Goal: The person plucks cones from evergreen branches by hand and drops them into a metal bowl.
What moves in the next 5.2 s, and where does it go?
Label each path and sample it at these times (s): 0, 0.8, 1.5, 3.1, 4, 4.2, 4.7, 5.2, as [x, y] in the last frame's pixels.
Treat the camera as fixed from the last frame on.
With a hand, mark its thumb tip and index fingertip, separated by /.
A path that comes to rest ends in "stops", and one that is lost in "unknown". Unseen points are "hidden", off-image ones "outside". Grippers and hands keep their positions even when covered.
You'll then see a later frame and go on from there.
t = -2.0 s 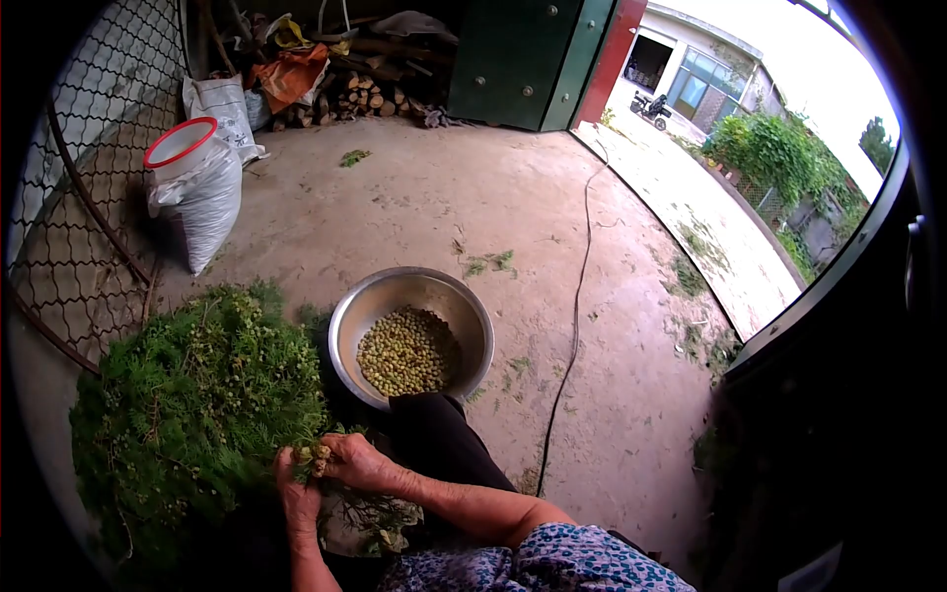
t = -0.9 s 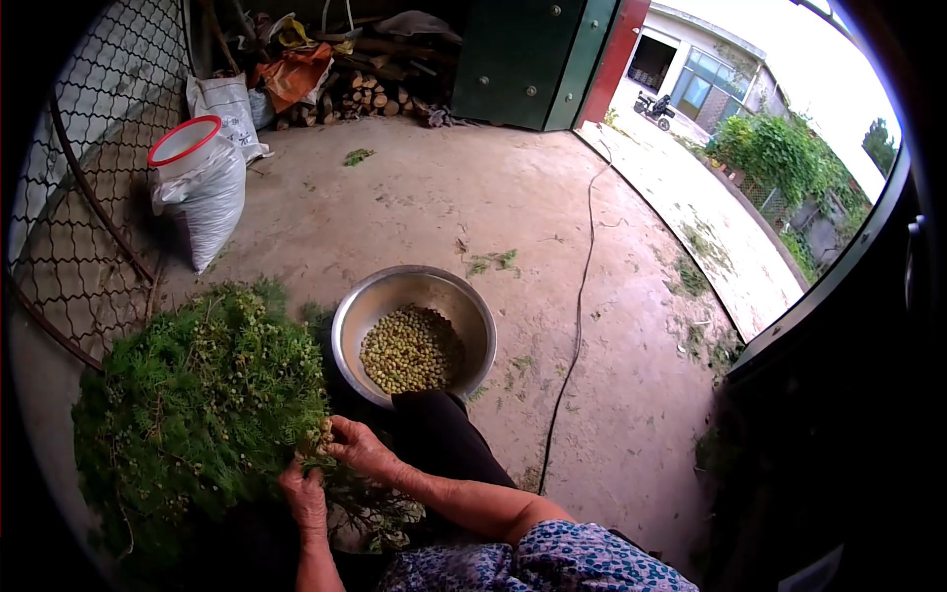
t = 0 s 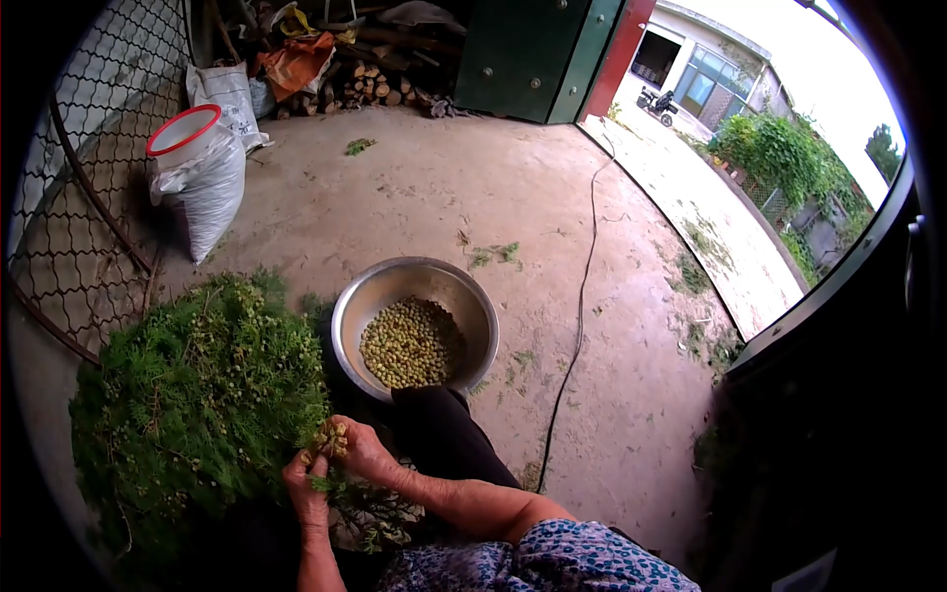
left hand: [323, 456]/[322, 450] [318, 457]/[317, 449] [310, 457]/[307, 451] [272, 455]/[304, 438] [305, 447]/[323, 449] [318, 446]/[324, 449] [330, 457]/[332, 463] [313, 477]/[324, 461]
right hand: [326, 444]/[326, 431] [332, 434]/[331, 439] [319, 449]/[320, 451] [399, 340]/[397, 335] [342, 405]/[333, 412] [364, 383]/[349, 388] [307, 458]/[303, 455] [361, 387]/[363, 368]

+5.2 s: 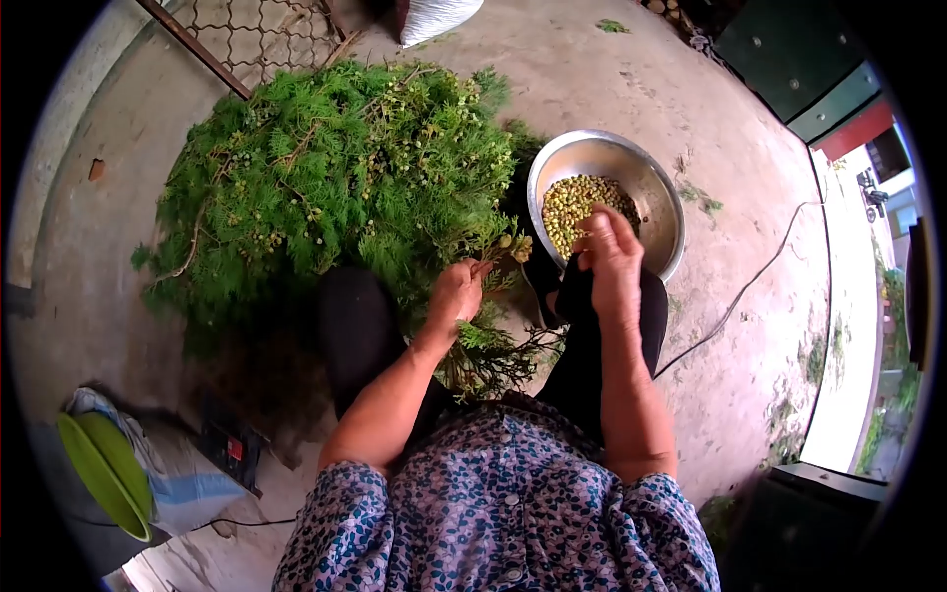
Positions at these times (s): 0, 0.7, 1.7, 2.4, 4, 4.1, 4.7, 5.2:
forked evergreen branch: [494, 337] [493, 336] [497, 330] [493, 332] [471, 329] [465, 331] [459, 326] [476, 289]
left hand: [471, 281]/[485, 272] [488, 269]/[485, 277] [508, 270]/[497, 277] [486, 260]/[471, 282] [433, 242]/[441, 252] [413, 237]/[426, 243] [410, 225]/[422, 225] [578, 257]/[567, 264]
right hand: [597, 220]/[598, 206] [547, 233]/[525, 250] [534, 234]/[523, 245] [561, 219]/[546, 232] [620, 216]/[632, 225] [635, 213]/[649, 222] [574, 231]/[569, 220] [484, 308]/[478, 289]

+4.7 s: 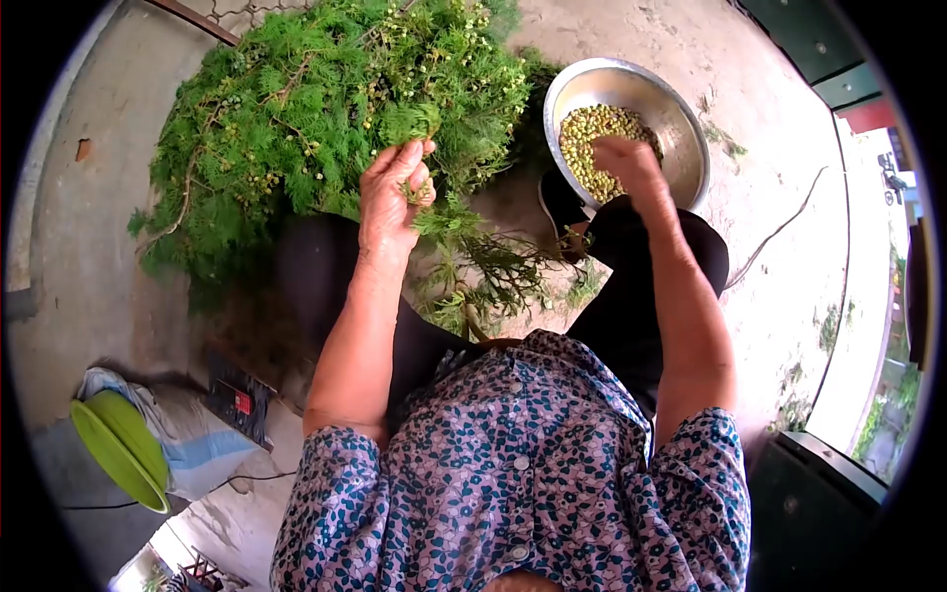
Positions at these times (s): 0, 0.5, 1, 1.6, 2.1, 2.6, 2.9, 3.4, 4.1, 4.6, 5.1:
forked evergreen branch: [471, 258] [490, 216] [557, 178] [541, 199] [494, 239] [490, 237] [551, 203] [555, 136] [521, 106] [472, 89] [501, 79]
left hand: [411, 143]/[426, 144] [611, 178]/[598, 188] [553, 192]/[549, 168] [494, 180]/[492, 163] [412, 175]/[418, 152] [491, 21]/outside [570, 72]/[568, 24] [435, 167]/[422, 145] [455, 188]/[460, 192] [449, 194]/[448, 191] [515, 236]/[492, 190]
right hand: [600, 155]/[594, 144] [499, 238]/[492, 218] [528, 194]/[521, 181] [554, 193]/[563, 198] [498, 241]/[491, 226] [497, 244]/[496, 221] [527, 205]/[524, 195] [628, 133]/[602, 131] [607, 157]/[591, 144] [459, 201]/[451, 190] [507, 183]/[494, 176]

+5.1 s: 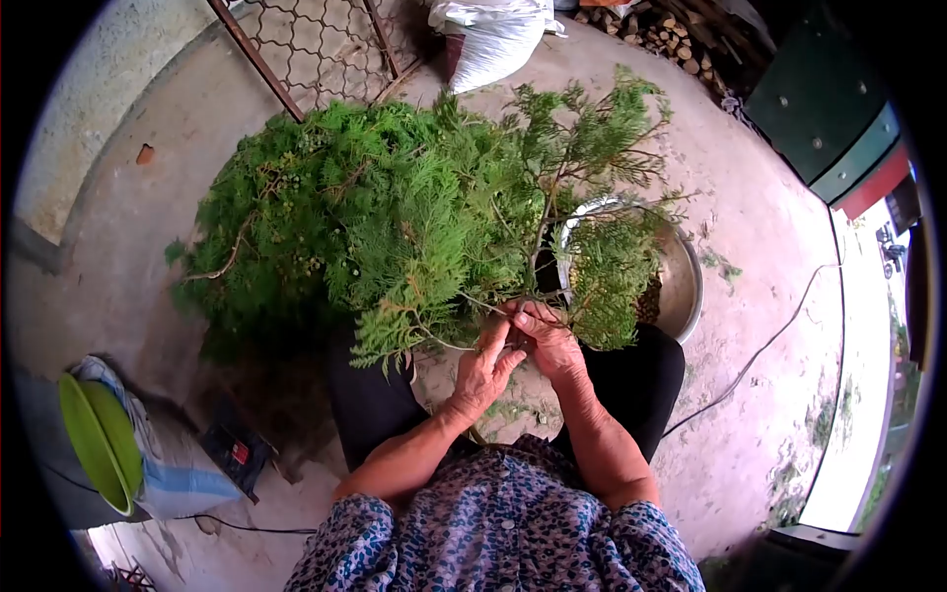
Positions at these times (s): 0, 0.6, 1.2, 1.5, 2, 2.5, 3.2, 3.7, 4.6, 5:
forked evergreen branch: [525, 229] [546, 231] [564, 227] [547, 226] [560, 236] [541, 228] [543, 224] [539, 233] [470, 246] [482, 240]
left hand: [520, 356]/[507, 318] [483, 324]/[460, 290] [453, 309]/[432, 287] [471, 317]/[463, 287] [460, 326]/[438, 310] [490, 333]/[488, 299] [507, 348]/[507, 317] [509, 352]/[505, 365] [493, 292]/[498, 286] [484, 285]/[484, 273]
right hand: [520, 314]/[510, 307] [553, 304]/[542, 298] [558, 307]/[547, 305] [546, 314]/[533, 308] [555, 311]/[542, 306] [538, 321]/[525, 316] [536, 323]/[530, 312] [541, 319]/[536, 311] [548, 313]/[559, 283] [557, 341]/[569, 329]

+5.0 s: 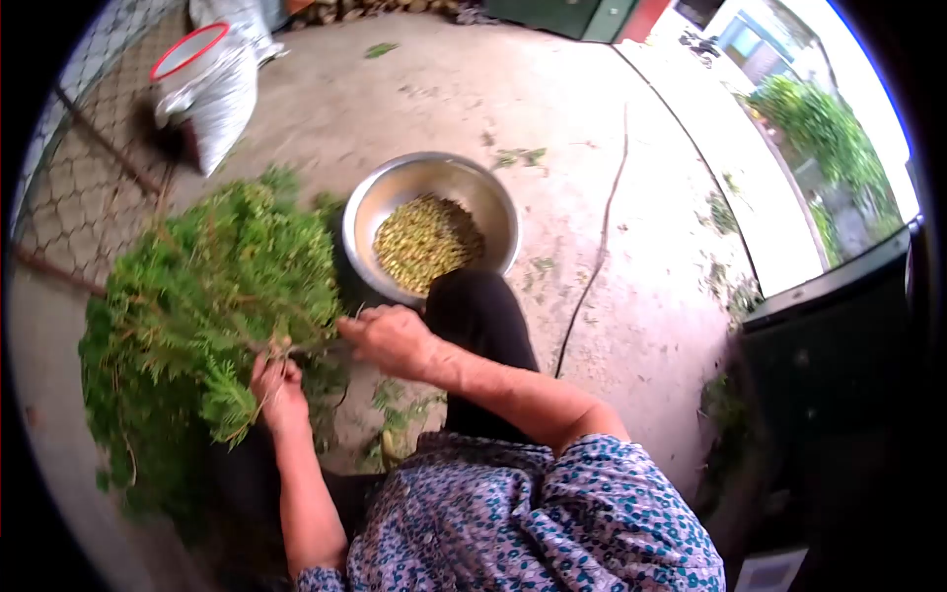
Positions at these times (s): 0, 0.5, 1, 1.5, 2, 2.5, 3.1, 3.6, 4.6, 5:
forked evergreen branch: [244, 318] [408, 122] [743, 360] hidden hidden hidden hidden hidden hidden hidden
evergreen branch with thick tan stem: [111, 380] [111, 380] [111, 380] [111, 380] [111, 380] [111, 380] [111, 380] [111, 380] [123, 370] [143, 374]
left hand: [279, 349]/[274, 339] [371, 229]/[358, 198] unknown
right hand: [359, 355]/[361, 337] [477, 267]/[482, 274] [724, 392]/[717, 394] [664, 350]/[663, 348] [423, 272]/[414, 261] [282, 288]/[283, 286] [300, 251]/[296, 253] [276, 260]/[271, 263] [240, 299]/[238, 302] [235, 303]/[234, 306]

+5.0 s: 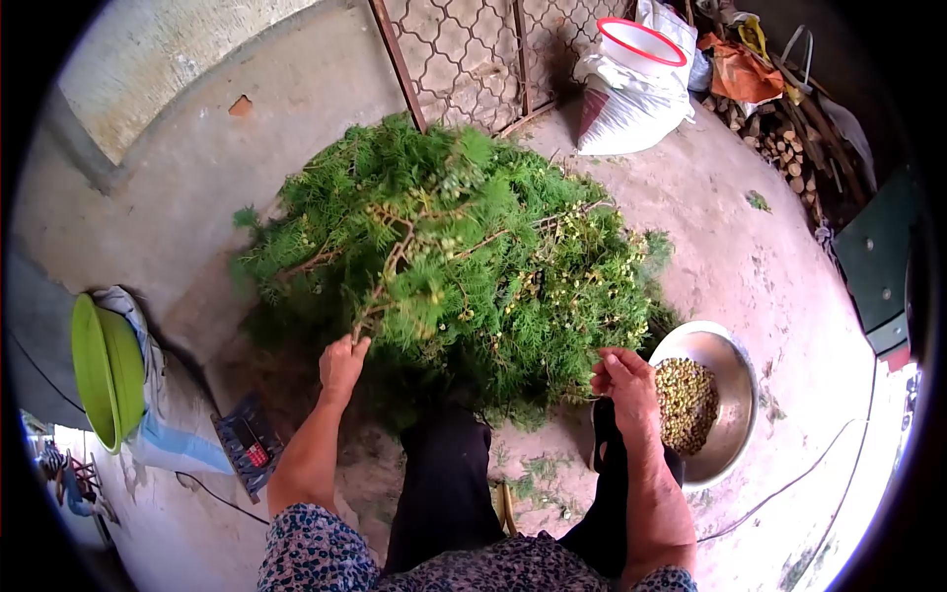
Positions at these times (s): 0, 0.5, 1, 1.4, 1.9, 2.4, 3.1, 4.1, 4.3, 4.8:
evergreen branch with thick tan stem: [407, 237] [501, 310] [515, 262] [542, 277] stops
small evergreen sprig with pale green cones: [580, 234] [619, 271] [658, 314] [620, 348] [615, 407] [576, 500] [601, 542] [626, 514] [623, 513] [618, 510]
left hand: [367, 341]/[353, 346] [394, 408]/[386, 408] [470, 355]/[450, 354] [635, 362]/[662, 330] [620, 409]/[610, 412] [597, 499]/[607, 484] [626, 540]/[621, 540] [639, 511]/[632, 518] [634, 510]/[630, 516] [627, 508]/[623, 510]
right hand: [611, 356]/[602, 351] [601, 273]/[598, 272] [695, 311]/[684, 303] [644, 356]/[648, 353] [646, 412]/[647, 399] [617, 521]/[628, 501] [651, 546]/[680, 525] [640, 511]/[641, 502] [637, 509]/[637, 501] [653, 502]/[648, 495]

